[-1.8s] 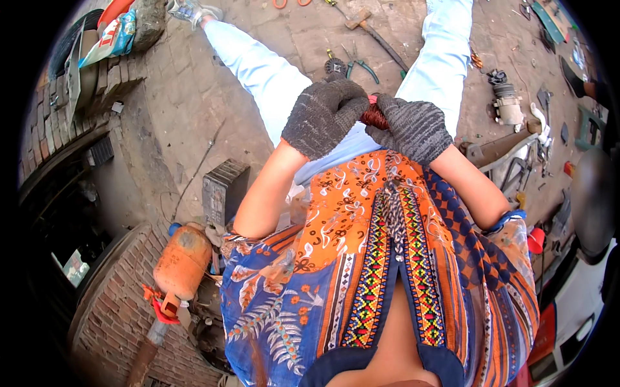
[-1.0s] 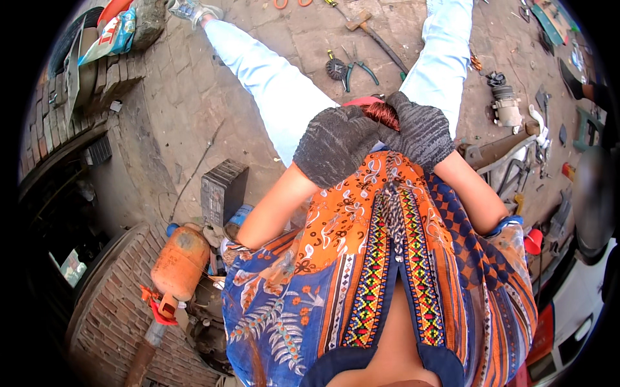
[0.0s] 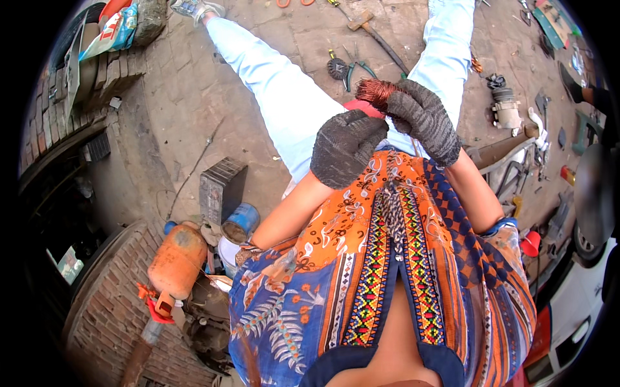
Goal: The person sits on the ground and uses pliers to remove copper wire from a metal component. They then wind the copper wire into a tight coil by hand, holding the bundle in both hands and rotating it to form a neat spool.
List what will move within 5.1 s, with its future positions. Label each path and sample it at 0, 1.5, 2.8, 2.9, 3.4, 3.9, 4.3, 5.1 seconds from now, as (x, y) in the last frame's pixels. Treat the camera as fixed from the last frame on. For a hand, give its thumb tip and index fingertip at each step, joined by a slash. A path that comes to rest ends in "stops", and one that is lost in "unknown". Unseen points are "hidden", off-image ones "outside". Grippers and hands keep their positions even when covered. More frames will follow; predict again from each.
copper wire coil: (382, 96) (384, 101) (388, 104) (385, 108) (379, 107) (368, 95) (368, 98) (382, 106)
left hand: (378, 137)/(383, 127) (368, 128)/(368, 115) (379, 116)/(369, 69) (377, 126)/(375, 73) (373, 124)/(371, 84) (363, 112)/(356, 77) (366, 116)/(359, 81) (371, 120)/(366, 85)
right hand: (387, 107)/(387, 95) (375, 126)/(386, 89) (401, 99)/(379, 104) (397, 103)/(377, 112) (398, 97)/(367, 112) (399, 108)/(398, 85) (385, 106)/(386, 97) (402, 93)/(389, 89)

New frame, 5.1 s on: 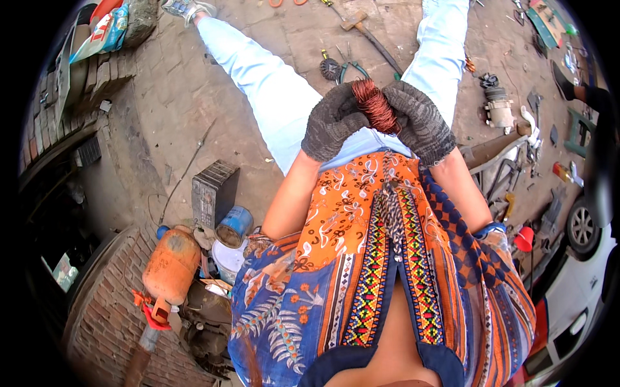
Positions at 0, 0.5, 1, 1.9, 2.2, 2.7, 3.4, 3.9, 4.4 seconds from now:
copper wire coil: (375, 106) (369, 102) (368, 90) (383, 113) (383, 115) (377, 114) (382, 91) (386, 86) (392, 115)
left hand: (364, 120)/(358, 86) (358, 115)/(354, 84) (362, 104)/(353, 76) (361, 80)/(362, 76) (353, 65)/(347, 59) (353, 62)/(339, 63) (384, 121)/(385, 112) (376, 123)/(381, 126) (362, 94)/(363, 93)
right hand: (395, 93)/(382, 89) (403, 75)/(387, 75) (365, 111)/(378, 73) (388, 133)/(379, 108) (383, 138)/(384, 106) (377, 133)/(380, 100) (377, 108)/(389, 82) (388, 103)/(387, 88) (403, 129)/(393, 103)

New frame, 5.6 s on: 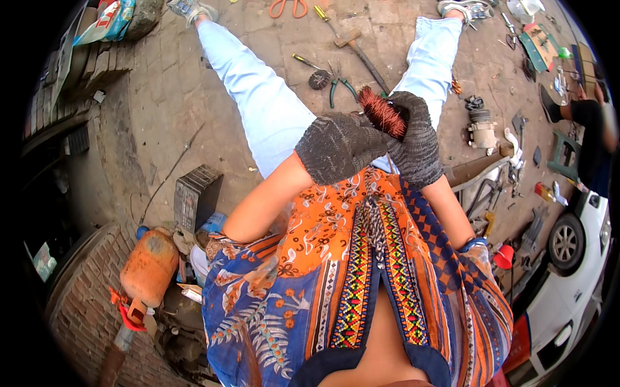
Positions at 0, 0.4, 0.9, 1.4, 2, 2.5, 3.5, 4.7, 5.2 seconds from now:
copper wire coil: (382, 112) (382, 112) (395, 108) (393, 114) (377, 136) (373, 122) (384, 125) (375, 95) (387, 81)
left hand: (379, 152)/(389, 140) (380, 152)/(385, 143) (375, 141)/(379, 138) (397, 145)/(390, 89) (384, 174)/(382, 114) (379, 149)/(358, 102) (344, 121)/(372, 101) (362, 94)/(358, 62) (365, 112)/(373, 109)
right hand: (378, 128)/(394, 98) (371, 134)/(397, 98) (379, 130)/(412, 97) (388, 142)/(404, 104) (463, 95)/(451, 81) (374, 152)/(393, 106) (386, 147)/(391, 118) (370, 116)/(384, 80) (398, 88)/(386, 84)

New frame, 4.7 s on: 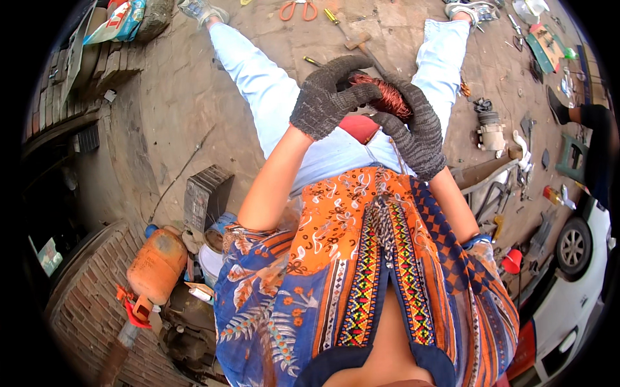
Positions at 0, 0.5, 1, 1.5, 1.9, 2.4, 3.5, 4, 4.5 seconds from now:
copper wire coil: (383, 97) (395, 82) (379, 110) (374, 110) (378, 107) (381, 103) (386, 91) (373, 104) (375, 91)
left hand: (370, 95)/(366, 64) (374, 114)/(382, 110) (365, 98)/(362, 93) (373, 126)/(366, 99) (371, 121)/(369, 94) (367, 105)/(372, 84) (375, 114)/(372, 90) (371, 117)/(375, 87) (364, 85)/(365, 78)
right hand: (379, 118)/(392, 81) (406, 90)/(393, 86) (388, 115)/(384, 107) (388, 101)/(383, 112) (382, 121)/(383, 92) (370, 110)/(378, 91) (404, 92)/(388, 94) (391, 93)/(379, 107) (379, 101)/(376, 79)

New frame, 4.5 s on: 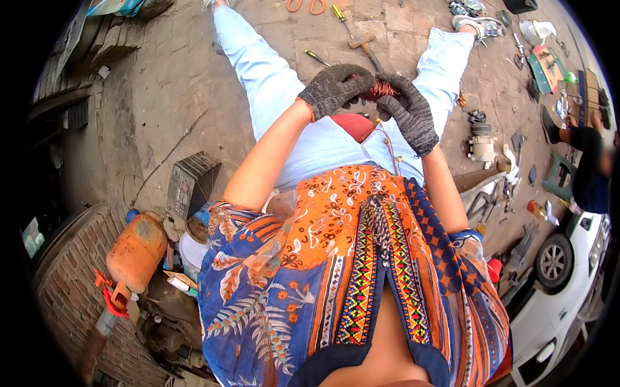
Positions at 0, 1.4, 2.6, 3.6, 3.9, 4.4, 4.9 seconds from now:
copper wire coil: (379, 91) (364, 89) (377, 65) (392, 48) (393, 36) (388, 50) (383, 63)
left hand: (369, 83)/(369, 77) (353, 108)/(346, 73) (362, 80)/(389, 36) (379, 75)/(395, 18) (378, 69)/outside (380, 75)/(398, 23) (381, 93)/(393, 38)
right hand: (382, 101)/(381, 79) (380, 96)/(374, 81) (382, 77)/(380, 54) (403, 72)/(403, 36) (409, 62)/(409, 30) (398, 82)/(412, 38) (440, 72)/(422, 56)

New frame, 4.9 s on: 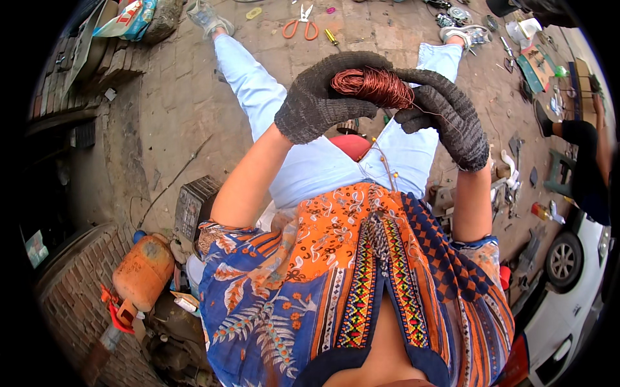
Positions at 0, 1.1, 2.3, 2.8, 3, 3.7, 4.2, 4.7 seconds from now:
copper wire coil: (373, 87) (386, 113) (350, 91) (380, 136) (375, 133) (394, 131) (389, 118) (385, 111)
left hand: (372, 116)/(380, 63) (394, 142)/(393, 90) (325, 87)/(347, 53) (354, 110)/(403, 99) (367, 125)/(393, 100) (396, 153)/(394, 108) (390, 138)/(386, 95) (383, 132)/(381, 94)
right hand: (427, 91)/(409, 77) (459, 77)/(453, 96) (399, 133)/(385, 144) (388, 139)/(383, 116) (399, 127)/(387, 107) (424, 99)/(422, 93) (408, 115)/(399, 102) (401, 144)/(386, 137)

